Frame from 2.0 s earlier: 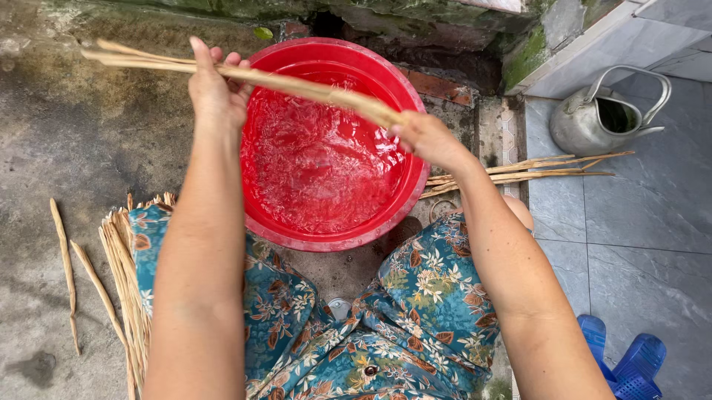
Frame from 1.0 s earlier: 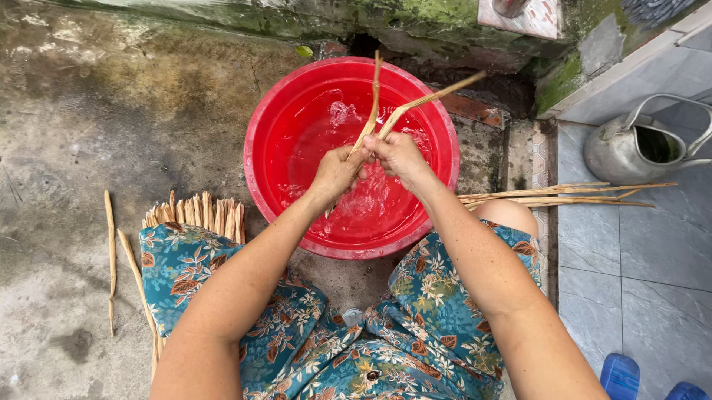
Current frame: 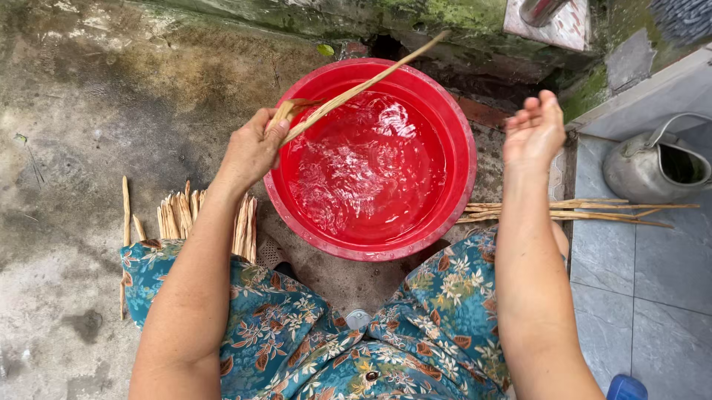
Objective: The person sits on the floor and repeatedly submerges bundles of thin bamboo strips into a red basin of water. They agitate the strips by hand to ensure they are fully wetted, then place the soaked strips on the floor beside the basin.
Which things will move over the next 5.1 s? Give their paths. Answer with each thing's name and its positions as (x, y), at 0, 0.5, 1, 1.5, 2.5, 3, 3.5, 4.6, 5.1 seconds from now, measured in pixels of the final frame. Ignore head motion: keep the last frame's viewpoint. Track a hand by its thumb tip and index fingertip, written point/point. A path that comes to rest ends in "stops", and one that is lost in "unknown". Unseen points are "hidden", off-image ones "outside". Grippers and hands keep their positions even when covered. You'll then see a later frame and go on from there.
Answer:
small bundle of thin bamboo strips: (328, 108) (361, 137) (371, 120) (354, 140) (371, 153) (301, 107) (371, 158) (384, 168) (297, 100)
left hand: (289, 120)/(290, 125) (354, 134)/(357, 145) (352, 143)/(356, 155) (291, 146)/(294, 143) (341, 171)/(328, 173) (257, 124)/(254, 132) (354, 172)/(343, 170) (350, 195)/(344, 190) (267, 135)/(277, 136)
right hand: (556, 89)/(547, 87) (373, 139)/(362, 153) (374, 135)/(374, 142) (503, 103)/(492, 101) (446, 108)/(449, 98) (462, 115)/(466, 100) (406, 123)/(398, 129) (413, 129)/(403, 132) (377, 136)/(357, 145)

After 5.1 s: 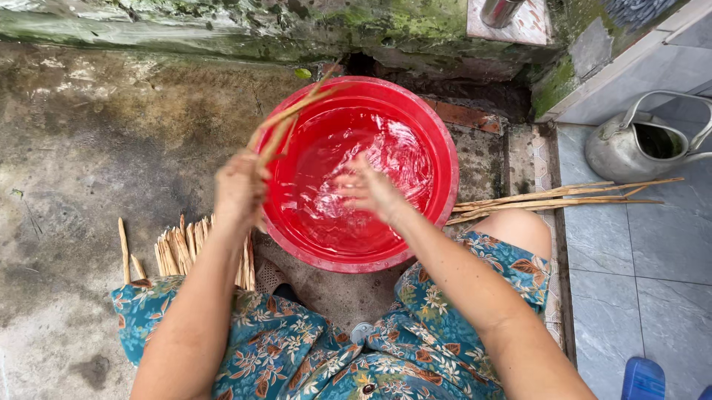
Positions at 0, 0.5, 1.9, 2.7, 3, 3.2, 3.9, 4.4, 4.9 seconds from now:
small bundle of thin bamboo strips: (278, 124) (391, 159) (333, 164) (355, 165) (321, 171) (291, 159) outside (563, 210) (596, 232)
left hand: (253, 161)/(263, 160) (361, 215)/(362, 213) (336, 213)/(330, 194) (322, 228)/(317, 215) (316, 202)/(302, 214) (298, 174)/(301, 175) (274, 131)/(281, 130) (216, 138)/(225, 134) (153, 247)/(148, 246)
right hand: (359, 149)/(342, 160) (387, 136)/(381, 136) (330, 197)/(317, 204) (363, 224)/(364, 219) (316, 230)/(311, 233) (306, 221)/(310, 226) outside (513, 203)/(499, 202) (495, 163)/(489, 165)

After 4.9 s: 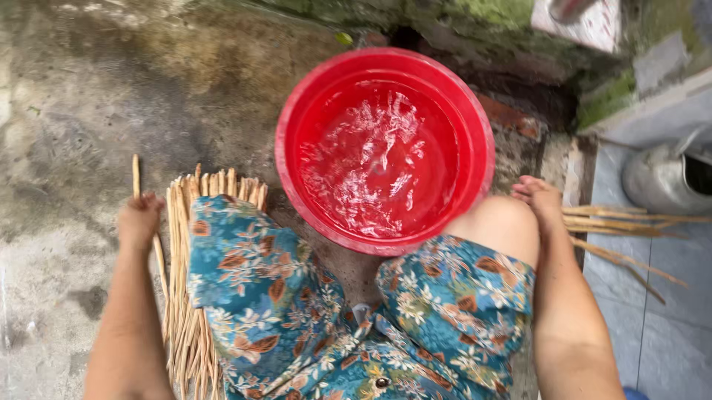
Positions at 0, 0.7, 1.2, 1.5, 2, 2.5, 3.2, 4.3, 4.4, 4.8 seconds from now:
thicker bundle of thin bamboo strips: hidden hidden hidden hidden (188, 272) (175, 274) (135, 237) (331, 146) (328, 145) (284, 143)
left hand: (166, 192)/(160, 190) (183, 268)/(133, 273) (186, 269)/(137, 268) (185, 268)/(140, 270) (213, 278)/(199, 288) (192, 272)/(189, 276) (142, 267)/(141, 259) (327, 119)/(320, 85) (323, 121)/(316, 87) (306, 140)/(300, 108)
right hand: (526, 169)/(518, 171) (542, 127)/(533, 122) (560, 153)/(559, 149) (564, 165)/(564, 160) (555, 161)/(551, 155) (515, 158)/(506, 152) (488, 161)/(482, 154) (440, 185)/(451, 146) (426, 186)/(441, 143) (329, 194)/(348, 167)

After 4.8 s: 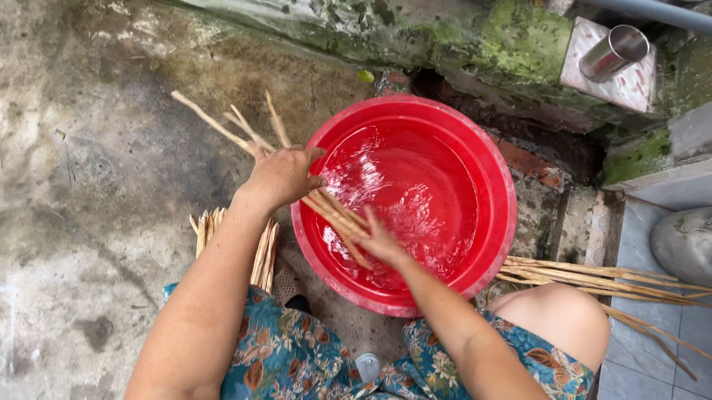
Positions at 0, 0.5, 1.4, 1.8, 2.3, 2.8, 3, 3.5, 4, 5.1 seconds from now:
thicker bundle of thin bamboo strips: (300, 183) (349, 196) (355, 153) (315, 157) (437, 163) (404, 141) (360, 96) (397, 105) (452, 171) (399, 177)
left hand: (323, 185)/(319, 152) (321, 194)/(323, 166) (357, 122)/(358, 121) (256, 84)/(273, 92) (370, 139)/(372, 154) (421, 153)/(417, 153) (385, 102)/(380, 95) (415, 141)/(418, 138) (432, 210)/(435, 209) (392, 201)/(395, 210)
right hand: (342, 235)/(362, 205) (399, 255)/(397, 247) (379, 230)/(393, 223) (410, 237)/(414, 234) (427, 192)/(421, 200) (404, 194)/(396, 202) (439, 175)/(410, 179) (442, 169)/(417, 172) (447, 163)/(438, 164) (425, 175)/(417, 176)

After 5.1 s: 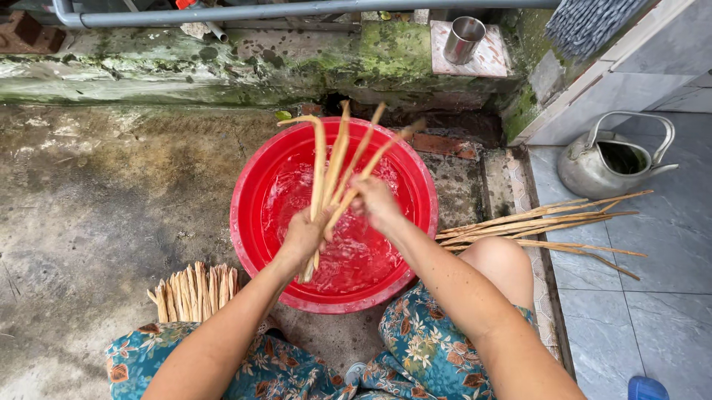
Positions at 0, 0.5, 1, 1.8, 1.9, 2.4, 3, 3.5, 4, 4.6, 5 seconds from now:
thicker bundle of thin bamboo strips: (332, 189) (310, 167) (323, 186) (318, 190) (323, 189) (329, 192) (321, 185) (329, 190) (337, 196) (340, 198) (351, 208)
left hand: (330, 211)/(337, 219) (305, 205)/(312, 198) (326, 207)/(333, 213) (321, 220)/(319, 204) (328, 222)/(325, 209) (331, 224)/(334, 223) (303, 222)/(307, 226) (323, 224)/(328, 213) (316, 226)/(320, 231) (322, 226)/(331, 231) (318, 241)/(321, 246)
right hand: (355, 180)/(348, 184) (396, 153)/(383, 156) (347, 188)/(343, 188) (335, 199)/(335, 191) (333, 202)/(337, 196) (338, 205)/(334, 207) (436, 149)/(425, 155) (336, 202)/(332, 203) (432, 156)/(421, 158) (334, 206)/(329, 205) (410, 164)/(402, 164)

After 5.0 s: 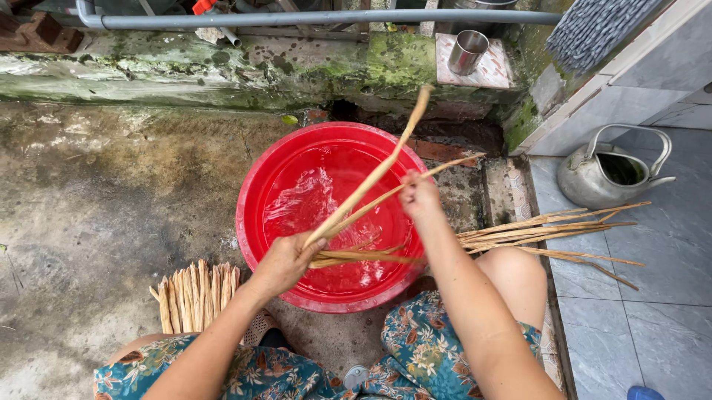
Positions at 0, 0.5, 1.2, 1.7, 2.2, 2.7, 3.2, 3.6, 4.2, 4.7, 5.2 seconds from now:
thicker bundle of thin bamboo strips: (354, 211) (317, 201) (351, 229) (257, 177) (369, 189) (405, 190) (383, 168) (406, 192) (371, 210) (332, 177) (362, 220)
left hand: (321, 242)/(324, 247) (288, 223)/(290, 224) (301, 247)/(301, 247) (254, 205)/(260, 201) (365, 245)/(368, 246) (364, 246)/(361, 263) (372, 223)/(373, 241) (349, 250)/(345, 238) (373, 226)/(355, 222) (321, 197)/(323, 196) (361, 234)/(342, 232)
right hand: (413, 170)/(405, 170) (398, 168)/(415, 163) (412, 171)/(410, 173) (367, 187)/(346, 201) (359, 178)/(356, 180) (442, 129)/(429, 130) (373, 169)/(366, 168) (445, 142)/(436, 141) (446, 136)/(430, 144) (427, 140)/(405, 141) (449, 137)/(433, 154)

